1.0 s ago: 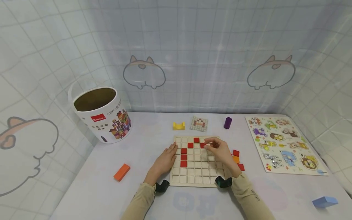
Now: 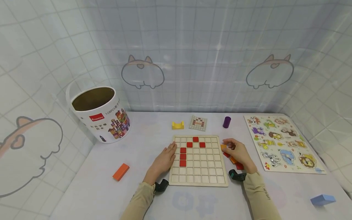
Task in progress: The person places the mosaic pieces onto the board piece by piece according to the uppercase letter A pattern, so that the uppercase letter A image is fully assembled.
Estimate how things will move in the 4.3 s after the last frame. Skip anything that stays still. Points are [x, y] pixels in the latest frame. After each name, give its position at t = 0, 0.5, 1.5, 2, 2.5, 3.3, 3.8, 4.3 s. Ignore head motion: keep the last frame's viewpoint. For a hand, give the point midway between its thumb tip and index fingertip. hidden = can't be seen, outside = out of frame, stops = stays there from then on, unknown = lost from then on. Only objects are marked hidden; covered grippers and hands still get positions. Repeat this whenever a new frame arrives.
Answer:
orange square mosaic tile: [223, 147] [225, 144] [227, 138] [214, 135] [201, 141] [189, 156] stops
right hand: [219, 146] [222, 145] [224, 139] [210, 136] [197, 142] [184, 157] stops

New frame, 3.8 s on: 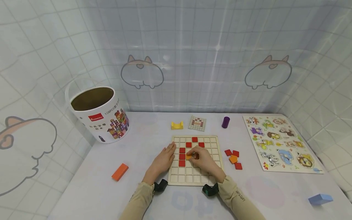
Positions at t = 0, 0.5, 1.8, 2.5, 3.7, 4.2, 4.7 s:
orange square mosaic tile: [233, 159] [233, 159] [233, 159] [234, 159] [234, 154] [230, 149] [215, 141]
right hand: [184, 159] [184, 159] [222, 147] [228, 160] [229, 154] [225, 149] [210, 142]

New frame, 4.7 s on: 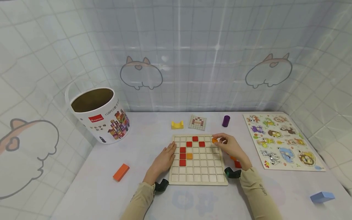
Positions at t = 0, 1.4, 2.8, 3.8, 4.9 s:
orange square mosaic tile: [215, 141] [195, 156] stops
right hand: [210, 142] [189, 157] [224, 139] [233, 156] [232, 153]

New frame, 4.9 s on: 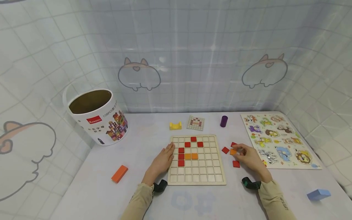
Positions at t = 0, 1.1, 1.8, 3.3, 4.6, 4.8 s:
orange square mosaic tile: [233, 152] [208, 142] [202, 151] [201, 156] stops
right hand: [230, 153] [204, 143] [198, 152] [202, 151] [228, 157] [228, 161]

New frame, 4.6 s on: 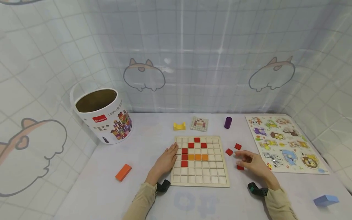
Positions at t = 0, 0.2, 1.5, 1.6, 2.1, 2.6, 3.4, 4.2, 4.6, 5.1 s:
red square mosaic tile: [240, 167] [239, 165] [229, 152] [226, 150] [215, 146] [211, 148] [210, 151] stops
right hand: [232, 159] [232, 163] [226, 154] [223, 151] [213, 147] [208, 149] [206, 151] [232, 144] [235, 147] [235, 146]

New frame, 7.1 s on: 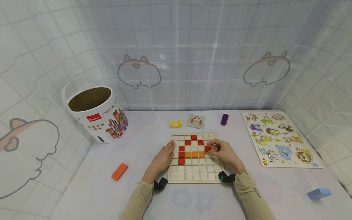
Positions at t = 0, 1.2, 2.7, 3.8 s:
right hand: [204, 150] [204, 156] [222, 149] [223, 147]

